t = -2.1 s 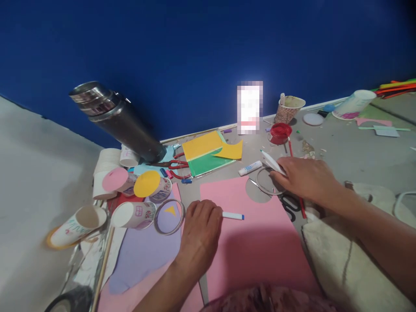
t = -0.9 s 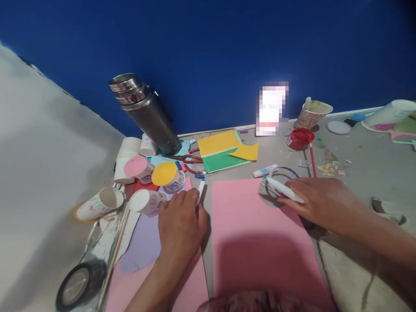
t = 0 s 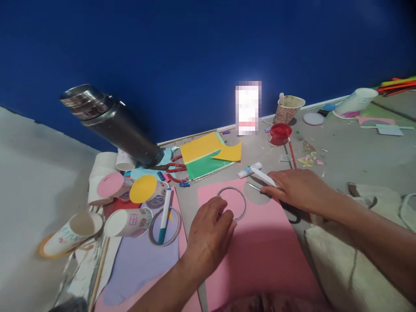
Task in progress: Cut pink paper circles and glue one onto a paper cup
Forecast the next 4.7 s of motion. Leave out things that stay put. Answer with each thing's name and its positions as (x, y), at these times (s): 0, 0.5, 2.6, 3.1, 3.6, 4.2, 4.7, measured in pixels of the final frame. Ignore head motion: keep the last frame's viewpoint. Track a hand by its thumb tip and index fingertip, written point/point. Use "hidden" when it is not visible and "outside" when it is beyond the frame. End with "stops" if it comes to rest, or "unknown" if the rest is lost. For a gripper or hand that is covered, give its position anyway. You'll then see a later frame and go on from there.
white marker with pink end: (265, 181) (273, 192) (261, 212) (267, 199) (275, 186) (270, 182) (269, 179)
white marker with green tip: (262, 175) hidden (262, 165) stops
left hand: (231, 220)/(234, 218) (225, 216)/(230, 213) (220, 218)/(222, 215) (221, 217)/(224, 213) (226, 211)/(223, 212) (225, 216)/(233, 213) (224, 215)/(234, 213)

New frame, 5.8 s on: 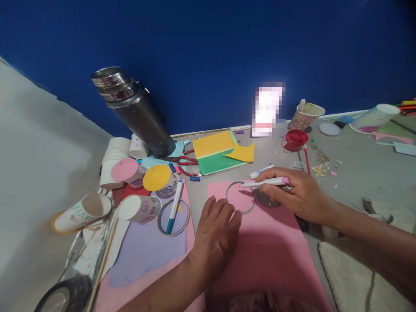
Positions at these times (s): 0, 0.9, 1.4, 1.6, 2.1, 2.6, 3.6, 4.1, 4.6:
white marker with pink end: (265, 183) (226, 165) (237, 161) (248, 162) (270, 180) (269, 234) (279, 194) (251, 173) (205, 195)
left hand: (229, 222)/(238, 222) (232, 221)/(238, 225) (231, 219)/(239, 222) (232, 220)/(240, 221) (231, 221)/(238, 223) (226, 221)/(240, 201) (230, 219)/(242, 219) (226, 227)/(237, 213) (225, 237)/(237, 213)
right hand: (262, 184)/(257, 185) (219, 161)/(232, 167) (230, 157)/(243, 163) (242, 157)/(253, 168) (264, 175)/(270, 186) (266, 237)/(259, 236) (273, 193)/(270, 200) (243, 172)/(246, 178) (204, 204)/(215, 204)

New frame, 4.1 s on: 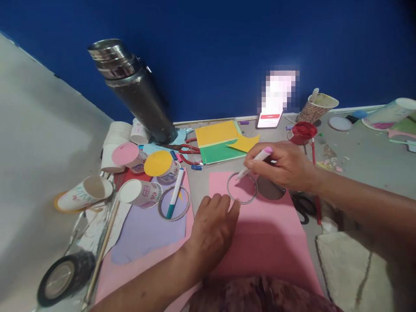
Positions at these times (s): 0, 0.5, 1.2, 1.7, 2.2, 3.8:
metal ring: (242, 188) (242, 188) (242, 188) (242, 187) (254, 199) (240, 186)
white marker with pink end: (255, 162) (206, 183) (204, 168) (253, 141) (342, 187) (314, 187)
left hand: (225, 215)/(237, 202) (223, 224)/(237, 203) (225, 224)/(238, 204) (222, 224)/(237, 204) (243, 220)/(243, 225) (234, 202)/(238, 209)
right hand: (247, 160)/(249, 167) (205, 192)/(216, 192) (204, 173)/(211, 175) (246, 137)/(252, 148) (330, 181)/(325, 193) (305, 182)/(295, 188)

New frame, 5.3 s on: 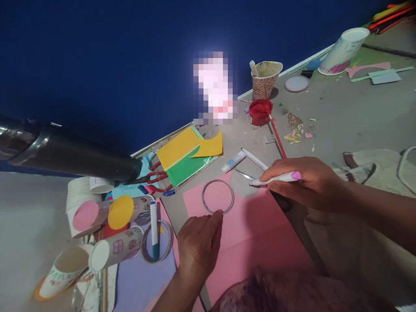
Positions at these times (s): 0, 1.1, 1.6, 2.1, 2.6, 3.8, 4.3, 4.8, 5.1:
metal ring: (218, 197) (202, 211) (206, 208) (208, 206) (205, 207) (198, 226) (200, 225) (208, 212) (208, 212)
white marker with pink end: (276, 179) (224, 168) (171, 206) (177, 189) (213, 167) (221, 264) (221, 255) (247, 211) (241, 180)
left hand: (218, 219)/(222, 216) (235, 237)/(234, 225) (253, 250)/(237, 232) (253, 250)/(237, 226) (246, 241)/(234, 232) (207, 227)/(206, 192) (208, 228)/(207, 193) (217, 224)/(226, 219) (216, 222)/(224, 220)
right hand: (271, 183)/(264, 188) (225, 170)/(226, 174) (164, 204)/(186, 196) (172, 188)/(188, 184) (206, 164)/(225, 168) (225, 263)/(229, 256) (222, 254)/(227, 246) (243, 211)/(241, 212) (239, 178)/(239, 184)

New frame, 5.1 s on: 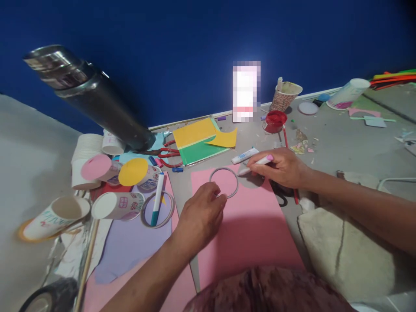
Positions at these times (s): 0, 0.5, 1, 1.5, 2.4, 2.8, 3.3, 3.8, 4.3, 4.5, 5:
metal ring: (224, 183) (200, 175) (168, 205) (162, 204) stops
white marker with pink end: (256, 165) (299, 159) (320, 157) (324, 162) stops
black-handled scissors: (278, 192) (278, 192) (278, 192) (281, 190) (328, 165) (369, 145) (304, 173) (281, 191) (309, 153) (307, 166) (284, 182)
pink paper sheet with circular cutout: (242, 225) (242, 225) (242, 225) (242, 225) (238, 223) (237, 222) (229, 205) (233, 199) (229, 194) (233, 199) (231, 205)
left hand: (220, 202)/(226, 202) (197, 192)/(205, 188) (171, 219)/(177, 215) (190, 243)/(182, 221) unknown
right hand: (252, 165)/(250, 171) (297, 164)/(286, 157) (328, 170)/(313, 159) (283, 199)/(282, 194) unknown

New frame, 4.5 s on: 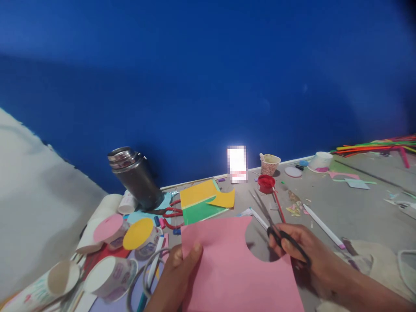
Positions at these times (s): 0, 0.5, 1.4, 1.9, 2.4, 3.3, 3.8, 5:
black-handled scissors: (274, 230) (276, 248) (267, 252) (269, 257) (269, 258) (269, 255) (269, 253) (277, 253)
pink paper sheet with circular cutout: (234, 270) (233, 282) (235, 288) (239, 289) stops
left hand: (206, 240)/(208, 240) (199, 236)/(206, 235) (206, 240)/(208, 260) (209, 245)/(209, 263) (212, 247)/(210, 270) (212, 244)/(214, 262) (211, 245)/(209, 266) (211, 251)/(208, 269)
right hand: (275, 235)/(273, 248) (274, 271)/(294, 276) (269, 268)/(282, 287) (268, 275)/(280, 292) (271, 274)/(277, 293) (271, 268)/(285, 297) (273, 269)/(286, 292) (279, 273)/(305, 287)

